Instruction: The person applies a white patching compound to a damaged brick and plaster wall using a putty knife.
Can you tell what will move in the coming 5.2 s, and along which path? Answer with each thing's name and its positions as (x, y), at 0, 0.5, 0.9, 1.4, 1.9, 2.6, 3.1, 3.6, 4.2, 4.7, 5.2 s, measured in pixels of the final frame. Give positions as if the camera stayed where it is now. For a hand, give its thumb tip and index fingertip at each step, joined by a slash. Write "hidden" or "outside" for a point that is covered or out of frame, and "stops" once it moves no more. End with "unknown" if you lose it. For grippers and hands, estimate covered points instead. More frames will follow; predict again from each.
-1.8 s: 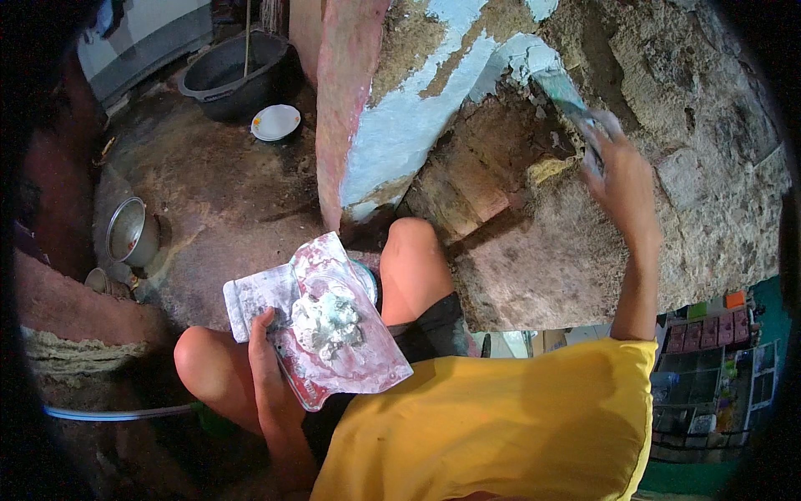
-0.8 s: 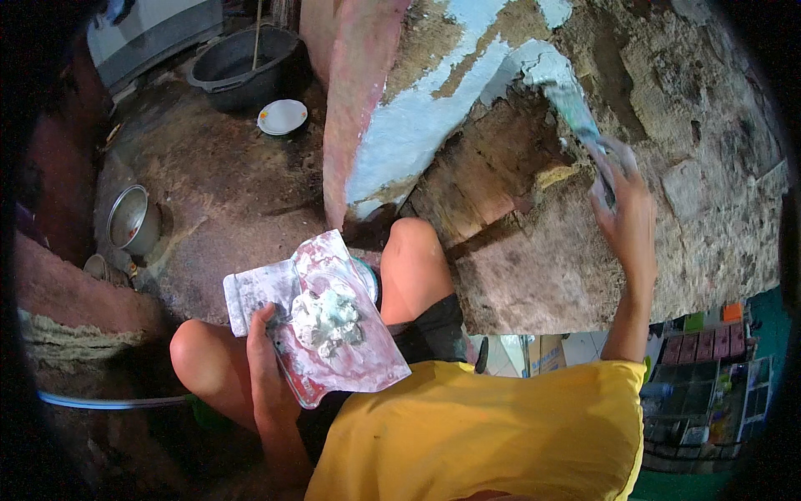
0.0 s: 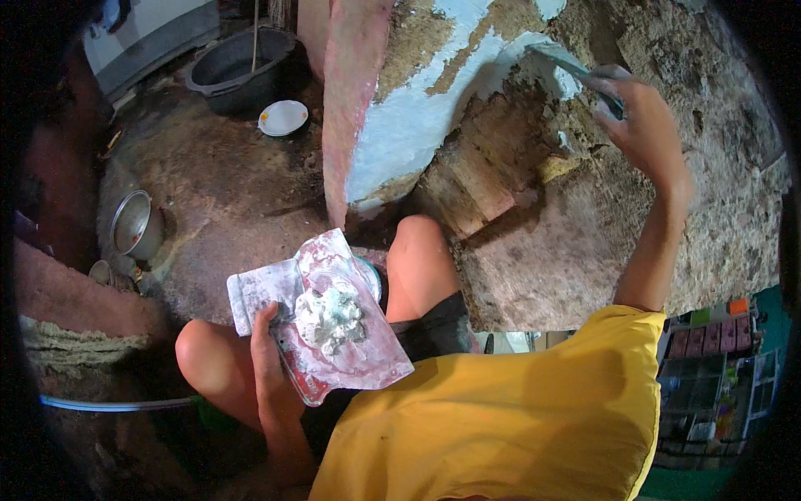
teal putty knife: (586, 80) (592, 109) (582, 96) (596, 127) (580, 114) (581, 128) (552, 107) (547, 113) (579, 135) (565, 93) (562, 87)
right hand: (604, 108)/(600, 83) (611, 146)/(602, 112) (598, 129)/(589, 97) (612, 173)/(605, 137) (600, 154)/(591, 121) (599, 167)/(593, 134) (569, 152)/(563, 121) (565, 164)/(558, 133) (593, 181)/(587, 148) (596, 141)/(589, 112) (590, 130)/(585, 102)

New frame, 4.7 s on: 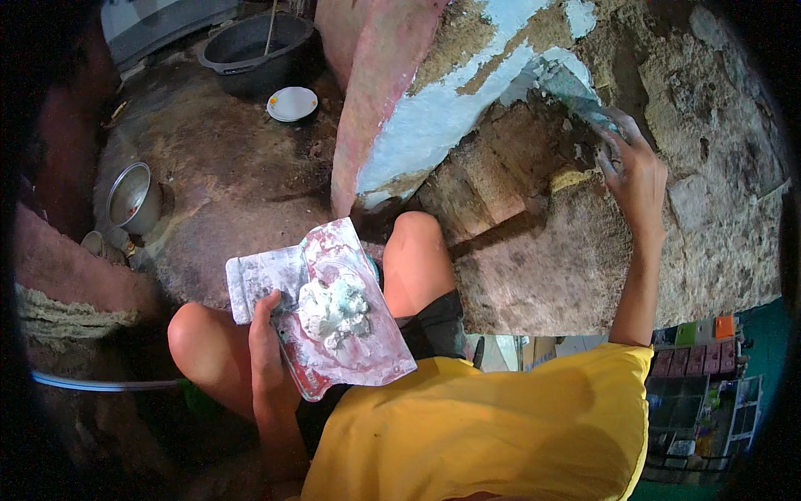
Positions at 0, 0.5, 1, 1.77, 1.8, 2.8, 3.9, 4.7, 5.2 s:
teal putty knife: (586, 108) (584, 101) (603, 126) (403, 265) (402, 272) (529, 270) (448, 283) (595, 130) (597, 128)
plaster-smeared red and white plastic palette: (325, 308) (325, 308) (326, 309) (336, 314) (335, 313) (214, 319) (367, 307) (382, 300) (377, 299)
left hand: (273, 293)/(288, 286) (273, 293)/(288, 285) (277, 293)/(294, 284) (277, 286)/(288, 275) (271, 287)/(283, 276) (183, 308)/(198, 299) (334, 308)/(339, 300) (342, 297)/(357, 290) (342, 296)/(356, 289)
right hand: (610, 156)/(607, 128) (607, 145)/(605, 118) (618, 171)/(613, 135) (442, 282)/(419, 271) (438, 287)/(415, 273) (542, 286)/(542, 264) (467, 301)/(454, 277) (614, 182)/(607, 144) (628, 176)/(612, 145)

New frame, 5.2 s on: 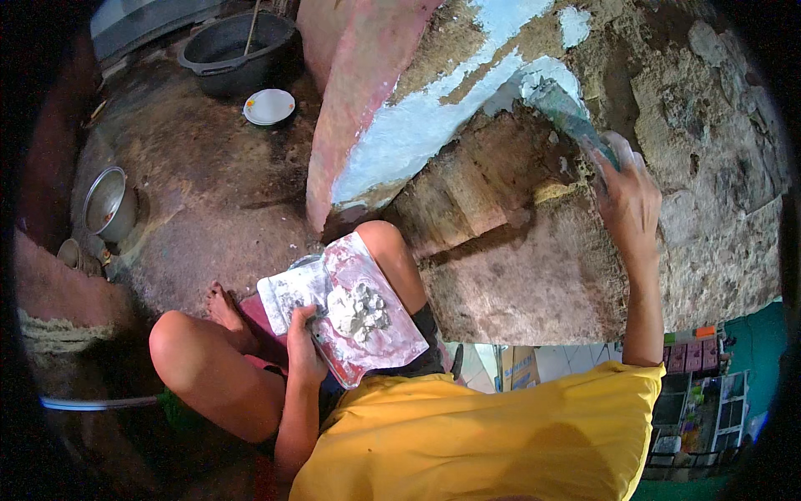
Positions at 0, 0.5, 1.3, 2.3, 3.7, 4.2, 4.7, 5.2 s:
teal putty knife: (581, 130) (585, 100) (568, 109) (598, 116) (585, 112) (587, 119) (601, 146) (581, 122)
right hand: (612, 182)/(596, 149) (618, 137)/(598, 109) (599, 147)/(585, 116) (612, 158)/(614, 132) (601, 153)/(602, 131) (602, 163)/(605, 141) (610, 191)/(608, 156) (595, 169)/(599, 145)

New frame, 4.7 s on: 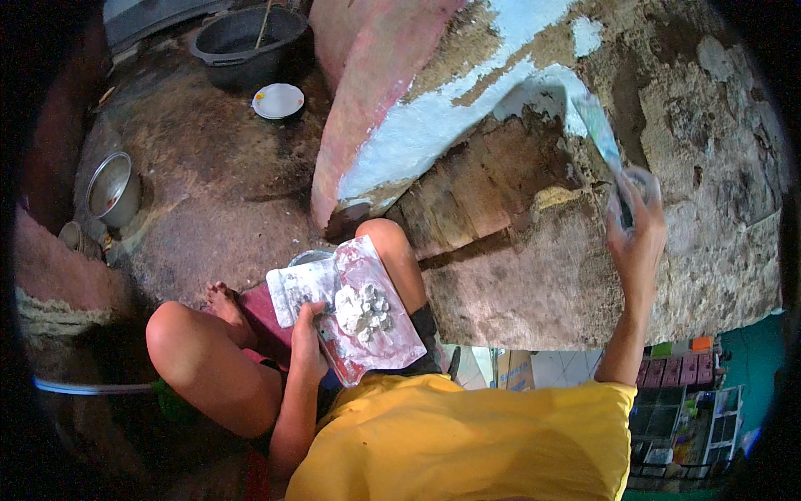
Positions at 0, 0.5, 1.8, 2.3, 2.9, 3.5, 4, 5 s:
teal putty knife: (608, 153) (589, 129) (585, 122) (594, 120) (599, 120) (589, 136) (592, 149) (580, 118)
right hand: (616, 197)/(615, 163) (602, 176)/(606, 152) (595, 161)/(599, 133) (607, 163)/(612, 136) (611, 159)/(617, 137) (600, 187)/(603, 156) (600, 194)/(602, 162) (599, 165)/(595, 136)

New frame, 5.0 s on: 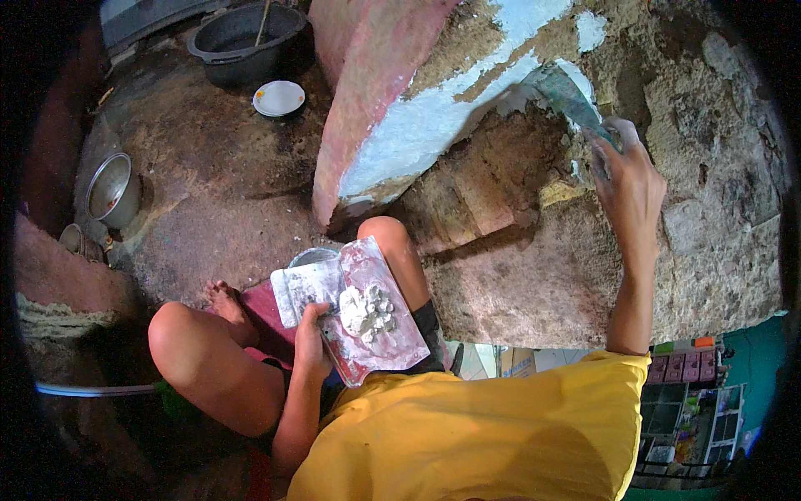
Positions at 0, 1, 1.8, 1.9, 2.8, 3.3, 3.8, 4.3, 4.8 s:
teal putty knife: (586, 118) (584, 129) (590, 147) (593, 151) (459, 310) (426, 310) (421, 302) (382, 260) (361, 270)
plaster-smeared red and white plastic palette: (354, 311) (354, 310) (354, 309) (354, 309) (332, 292) (333, 290) (348, 307) (304, 299) (279, 304)
left hand: (321, 304)/(337, 301) (322, 304)/(336, 300) (323, 303)/(336, 300) (323, 303)/(336, 300) (269, 299)/(293, 275) (288, 294)/(310, 281) (304, 290)/(316, 296) (239, 279)/(263, 266) (219, 297)/(239, 272)
right hand: (604, 165)/(600, 136) (613, 191)/(600, 153) (606, 200)/(604, 165) (608, 205)/(607, 169) (491, 320)/(475, 299) (448, 321)/(433, 304) (439, 310)/(424, 295) (422, 280)/(413, 266) (402, 281)/(382, 272)

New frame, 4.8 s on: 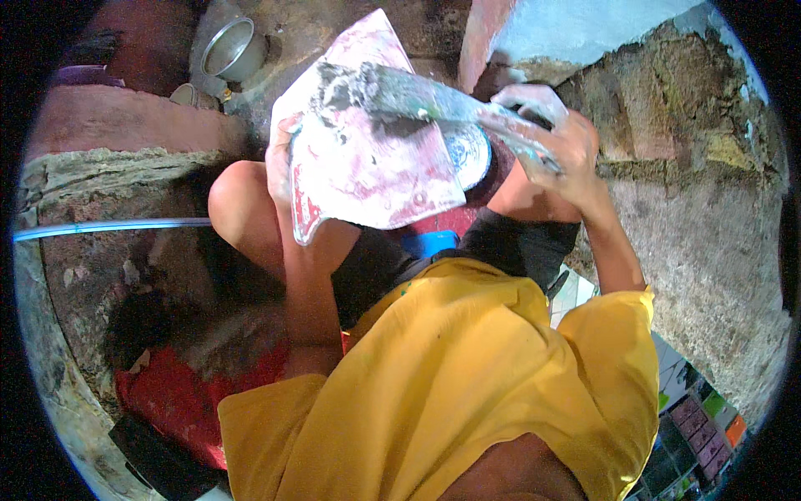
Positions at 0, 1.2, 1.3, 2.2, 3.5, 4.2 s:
teal putty knife: (466, 110) (536, 127) (516, 163) (506, 138) (510, 137) (511, 157)
plaster-smeared red and white plastic palette: (365, 135) (341, 107) (345, 113) (402, 139) (400, 149) (397, 146)
left hand: (296, 117)/(327, 95) (284, 125)/(306, 95) (297, 128)/(318, 102) (350, 126)/(372, 109) (358, 123)/(374, 114) (362, 127)/(374, 128)
right hand: (516, 144)/(488, 116) (565, 168)/(556, 137) (550, 189)/(535, 161) (561, 171)/(538, 147) (556, 165)/(543, 144) (574, 179)/(553, 159)

